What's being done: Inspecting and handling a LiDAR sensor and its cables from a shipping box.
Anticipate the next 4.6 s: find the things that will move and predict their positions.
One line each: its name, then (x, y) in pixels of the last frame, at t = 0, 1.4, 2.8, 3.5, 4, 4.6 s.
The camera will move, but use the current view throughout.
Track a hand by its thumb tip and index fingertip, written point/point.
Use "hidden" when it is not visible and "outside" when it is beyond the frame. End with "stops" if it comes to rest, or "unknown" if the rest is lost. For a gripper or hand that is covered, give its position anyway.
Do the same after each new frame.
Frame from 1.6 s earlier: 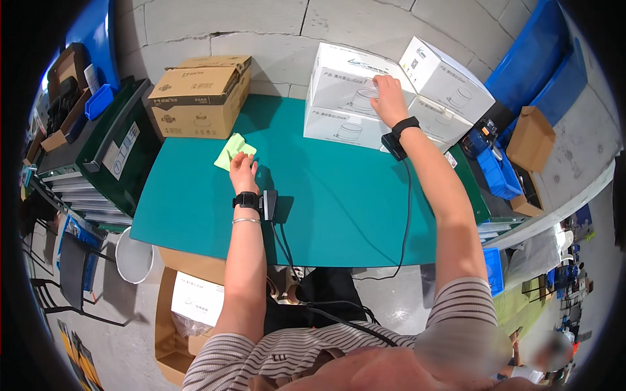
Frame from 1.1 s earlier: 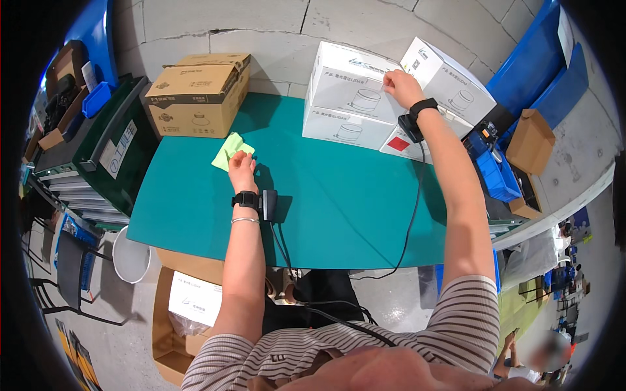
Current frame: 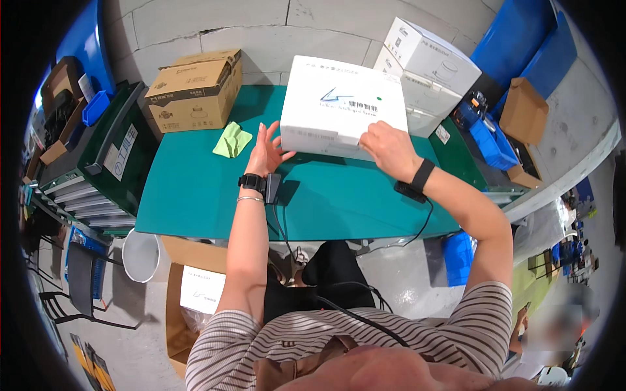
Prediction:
white LiDAR product box: (343, 108) (348, 166) (346, 167) (350, 165) (339, 158) (335, 158)
black foam sheet: hidden hidden hidden (358, 161) (358, 161) (343, 158)
left hand: (266, 124)/(282, 126) (300, 186)/(283, 162) (291, 193)/(280, 168) (304, 177)/(317, 157) (295, 150)/(314, 127) (284, 154)/(293, 131)
right hand: (368, 146)/(369, 145) (365, 222)/(367, 204) (393, 200)/(405, 178) (405, 130)/(434, 92) (388, 103)/(394, 73) (370, 156)/(360, 139)

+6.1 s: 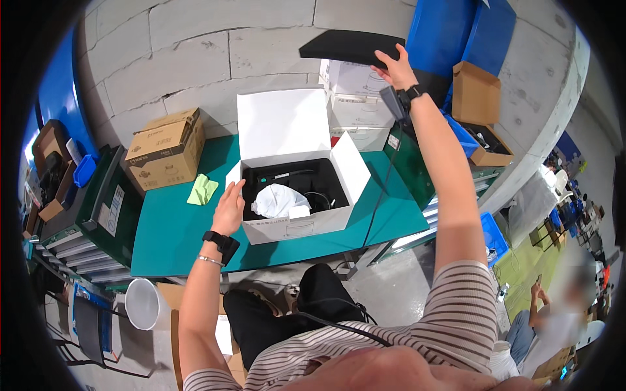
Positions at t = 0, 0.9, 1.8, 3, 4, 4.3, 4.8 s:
cylindrical LiDAR sensor: (280, 202) (280, 202) (280, 202) (286, 200) (281, 187) (300, 158) (410, 208)
coiled black sensor cable: (318, 201) hidden (315, 199) (317, 184) (324, 172) (357, 149) (444, 208)
white plastic bag: (280, 202) (280, 202) (280, 202) (287, 199) (283, 187) (302, 158) (413, 208)
left hand: (240, 198)/(243, 180) (244, 199)/(247, 185) (245, 200)/(248, 188) (277, 222)/(284, 181) (269, 204)/(270, 167) (280, 169)/(291, 125) (401, 219)/(410, 183)
right hand: (377, 55)/(399, 48) (300, 207)/(314, 199) (326, 209)/(324, 194) (321, 167)/(323, 178) (332, 161)/(333, 172) (372, 141)/(367, 147) (448, 210)/(446, 210)

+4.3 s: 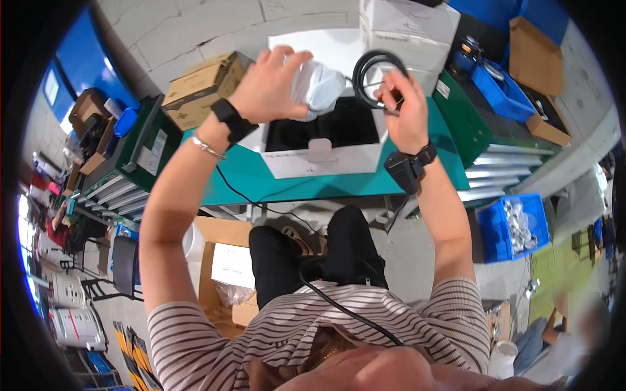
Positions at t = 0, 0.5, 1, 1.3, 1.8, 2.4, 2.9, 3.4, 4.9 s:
white LiDAR product box: (323, 129) (323, 129) (323, 129) (323, 129) (323, 129) (282, 128) (273, 137) (264, 141) (207, 147)
cylindrical LiDAR sensor: (316, 88) (446, 159) (402, 155) (375, 148) (354, 156) stops
coiled black sensor cable: (379, 79) (485, 170) (435, 148) (403, 135) (403, 139) (400, 147) stops
white plastic bag: (318, 88) (449, 159) (405, 154) (378, 147) (354, 156) stops
black interface box with short cable: (286, 110) (286, 110) (286, 110) (286, 110) (286, 110) (286, 110) (271, 117) (272, 117) (219, 117)
left hand: (297, 100)/(308, 56) (434, 169)/(449, 131) (395, 168)/(401, 133) (376, 159)/(369, 125) (286, 117)/(280, 97) (265, 152)/(262, 143) (272, 175)/(272, 173) (271, 185)/(272, 184) (208, 184)/(205, 182)
right hand: (398, 73)/(392, 80) (489, 171)/(487, 171) (438, 138)/(438, 147) (407, 121)/(410, 132) (413, 126)/(415, 132) (413, 115)/(420, 103) (294, 109)/(300, 103) (288, 102)/(299, 97) (206, 40)/(221, 34)

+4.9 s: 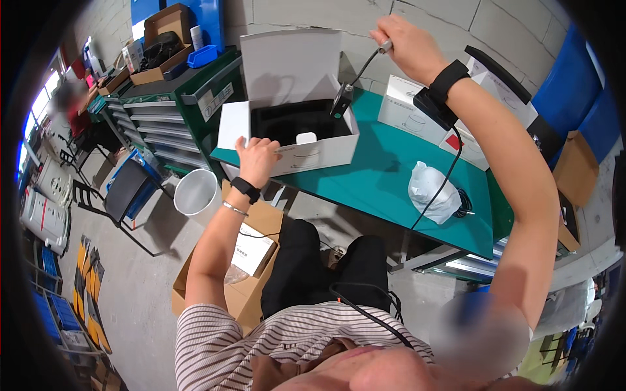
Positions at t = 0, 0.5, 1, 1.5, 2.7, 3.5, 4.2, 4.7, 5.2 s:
white LiDAR product box: (298, 122) (285, 112) (262, 117) (268, 106) (271, 111) stops
cylindrical LiDAR sensor: (434, 194) (434, 194) (434, 194) (434, 194) (430, 194) (418, 185) (398, 180) stops
coiled black sensor cable: (464, 203) hidden hidden hidden (455, 199) (436, 172) (433, 182) (426, 182) (430, 186)
white plastic bag: (434, 194) (434, 194) (434, 194) (434, 194) (428, 195) (415, 187) (391, 178) (352, 166) (291, 90)
black interface box with short cable: (341, 103) (382, 124) (358, 87) (351, 114) stops
left hand: (277, 157)/(275, 153) (257, 145)/(255, 140) (233, 149)/(232, 148) (243, 136)/(243, 128) (423, 171)/(412, 165) (396, 197)/(389, 189) (356, 167)/(354, 172) (311, 155)/(311, 160) (249, 91)/(250, 80)
right hand: (376, 33)/(387, 36) (372, 82)/(378, 80) (350, 101)/(347, 97) (340, 135)/(331, 131) (449, 206)/(460, 203) (426, 192)/(435, 181) (430, 197)/(436, 189) (425, 198)/(431, 189) (429, 204)/(436, 192)

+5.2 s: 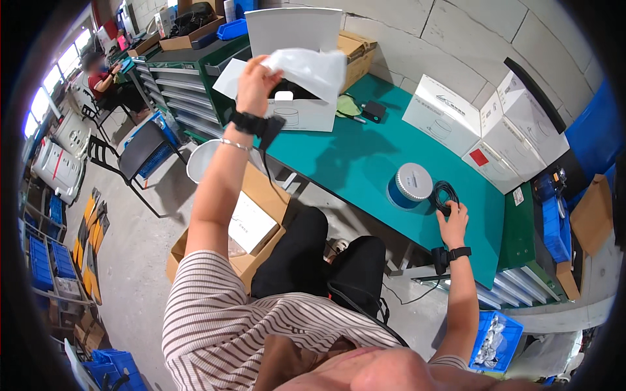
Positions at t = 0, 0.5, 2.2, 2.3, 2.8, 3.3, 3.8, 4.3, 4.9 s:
cylindrical LiDAR sensor: (410, 186) (410, 186) (410, 186) (410, 186) (410, 186) (410, 186) (410, 186) (410, 180) (410, 168)
white plastic bag: (309, 71) (317, 80) (316, 89) stops
left hand: (266, 68)/(270, 57) (305, 85)/(299, 86) (333, 59)/(323, 45) (343, 58)/(336, 43) (440, 148)/(462, 110) (386, 141)/(390, 135) (416, 176)/(417, 151) (408, 188)/(428, 159) (412, 152)/(418, 148)
right hand: (439, 214)/(449, 203) (438, 212)/(448, 202) (435, 200)/(452, 183) (422, 201)/(435, 182) (353, 239)/(357, 245) (410, 251)/(410, 250) (393, 322)/(396, 316) (427, 203)/(441, 176) (410, 186)/(431, 155)

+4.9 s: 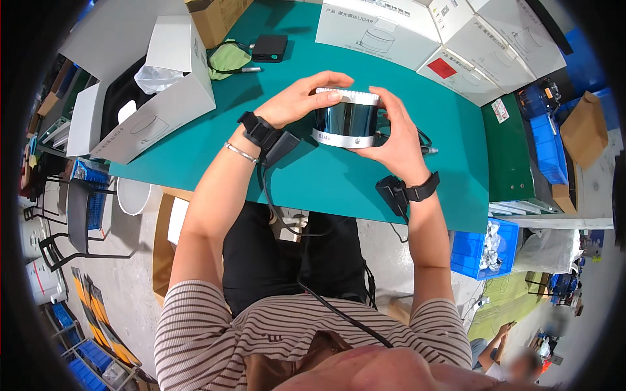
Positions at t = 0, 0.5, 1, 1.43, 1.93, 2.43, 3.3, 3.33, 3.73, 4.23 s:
cylindrical LiDAR sensor: (345, 118) (353, 117) (353, 122) (350, 128) (356, 118) (357, 118) (364, 118) (364, 117) (341, 101) (334, 100)
coiled black sensor cable: (421, 141) (421, 141) (421, 141) (421, 141) (421, 141) (421, 141) (421, 141) (421, 141) (421, 141) (389, 131)
left hand: (341, 98)/(349, 83) (333, 149)/(356, 84) (341, 145)/(358, 94) (343, 94)/(353, 99) (349, 101)/(359, 89) (352, 111)/(361, 92) (352, 141)/(372, 93) (351, 147)/(377, 94) (326, 123)/(341, 69) (317, 123)/(334, 67)
right hand: (353, 145)/(374, 91) (359, 146)/(383, 94) (361, 148)/(379, 97) (364, 150)/(375, 100) (365, 146)/(381, 92) (368, 146)/(382, 93) (359, 142)/(385, 91) (358, 141)/(386, 91) (382, 143)/(402, 106) (390, 131)/(394, 118)

